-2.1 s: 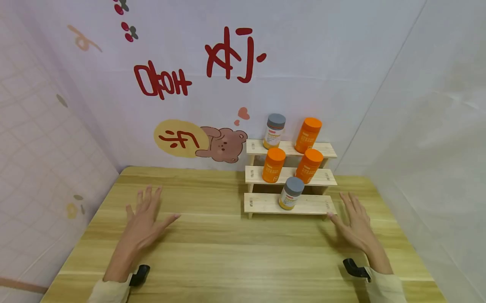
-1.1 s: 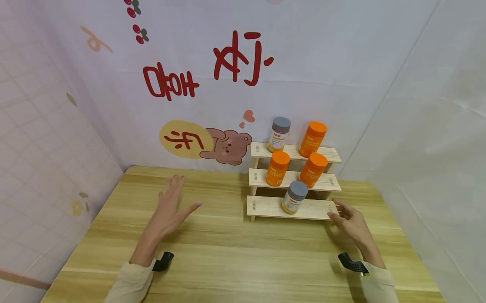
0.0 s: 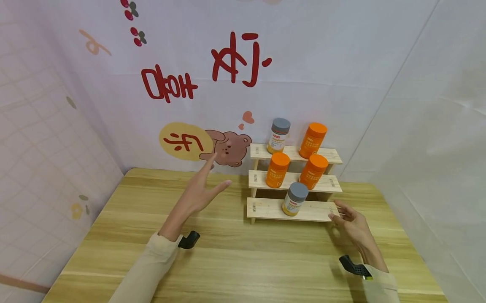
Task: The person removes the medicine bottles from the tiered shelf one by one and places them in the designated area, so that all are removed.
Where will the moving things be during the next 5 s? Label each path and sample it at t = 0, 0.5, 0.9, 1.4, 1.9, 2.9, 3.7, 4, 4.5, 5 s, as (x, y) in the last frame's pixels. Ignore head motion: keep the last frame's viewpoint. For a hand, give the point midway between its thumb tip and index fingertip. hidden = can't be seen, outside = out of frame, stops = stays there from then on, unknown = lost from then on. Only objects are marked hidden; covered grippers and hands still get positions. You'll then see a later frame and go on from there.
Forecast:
white medicine bottle with gray cap: (278, 136) (278, 136) (278, 136) (278, 136) (278, 136) (276, 136) (259, 137) (252, 138) (237, 149) (224, 162)
left hand: (222, 167) (237, 153) (247, 142) (263, 133) (273, 128) (279, 131) (258, 129) (251, 131) (236, 143) (222, 157)

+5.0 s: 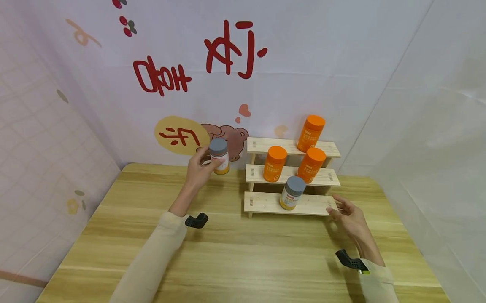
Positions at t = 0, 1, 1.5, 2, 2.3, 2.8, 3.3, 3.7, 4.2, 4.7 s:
white medicine bottle with gray cap: (220, 157) (213, 173) stops
left hand: (218, 152) (212, 170) (211, 173) (208, 169) (207, 162) (209, 153) (214, 145) (223, 140) (238, 134) (254, 130)

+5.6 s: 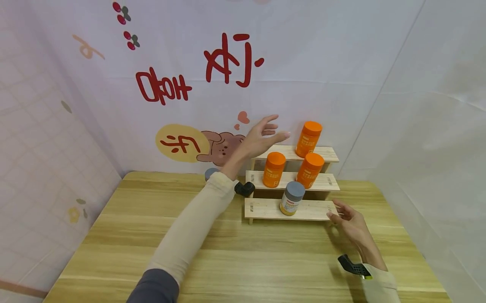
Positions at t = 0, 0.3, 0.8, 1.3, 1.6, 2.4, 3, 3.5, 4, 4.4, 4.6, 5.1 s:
orange medicine bottle: (308, 139) (308, 139) (308, 139) (308, 139) (308, 139) (306, 137) (296, 134) (282, 132) (268, 133) (259, 134) (254, 136) (245, 141)
left hand: (283, 124) (292, 122) (306, 124) (312, 128) (313, 131) (311, 127) (300, 123) (286, 121) (270, 123) (261, 125) (256, 127) (246, 133)

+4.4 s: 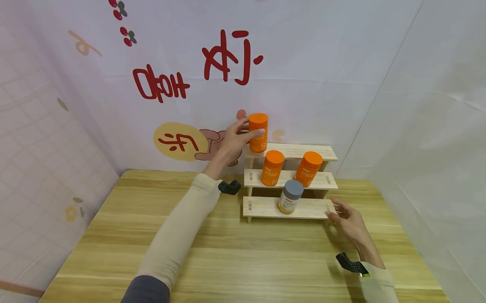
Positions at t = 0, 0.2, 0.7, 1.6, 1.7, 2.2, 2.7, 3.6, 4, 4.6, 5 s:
orange medicine bottle: (258, 133) (253, 134) (244, 140) (220, 149) (217, 150) (203, 154) (189, 159) (188, 174) (189, 180) stops
left hand: (260, 124) (255, 126) (245, 131) (219, 142) (216, 143) (202, 147) (187, 151) (186, 169) (187, 174) stops

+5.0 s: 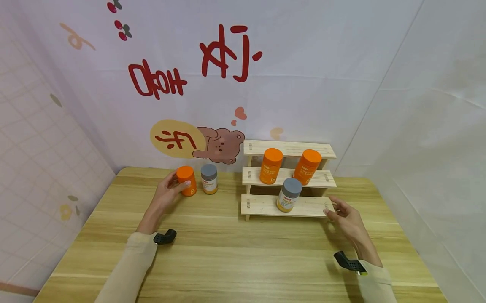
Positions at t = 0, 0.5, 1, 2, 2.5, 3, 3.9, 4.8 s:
left hand: (183, 175) (177, 165) (175, 158) (203, 157) (218, 158) (233, 160) (257, 163) (273, 164)

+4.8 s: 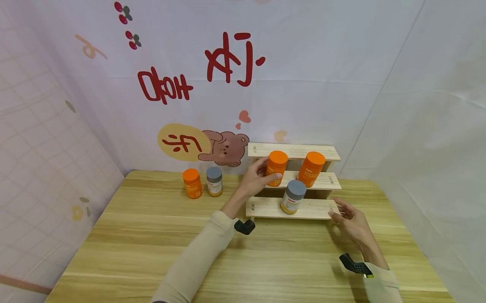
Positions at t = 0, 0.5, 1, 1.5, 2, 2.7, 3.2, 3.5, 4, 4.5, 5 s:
orange medicine bottle: (276, 169) (275, 169) (266, 172) (253, 175) (238, 178) (223, 187) (215, 193) (212, 197) (212, 201) stops
left hand: (277, 166) (277, 167) (269, 169) (254, 173) (238, 176) (224, 186) (215, 193) (212, 196) (212, 201) (211, 197) (211, 188)

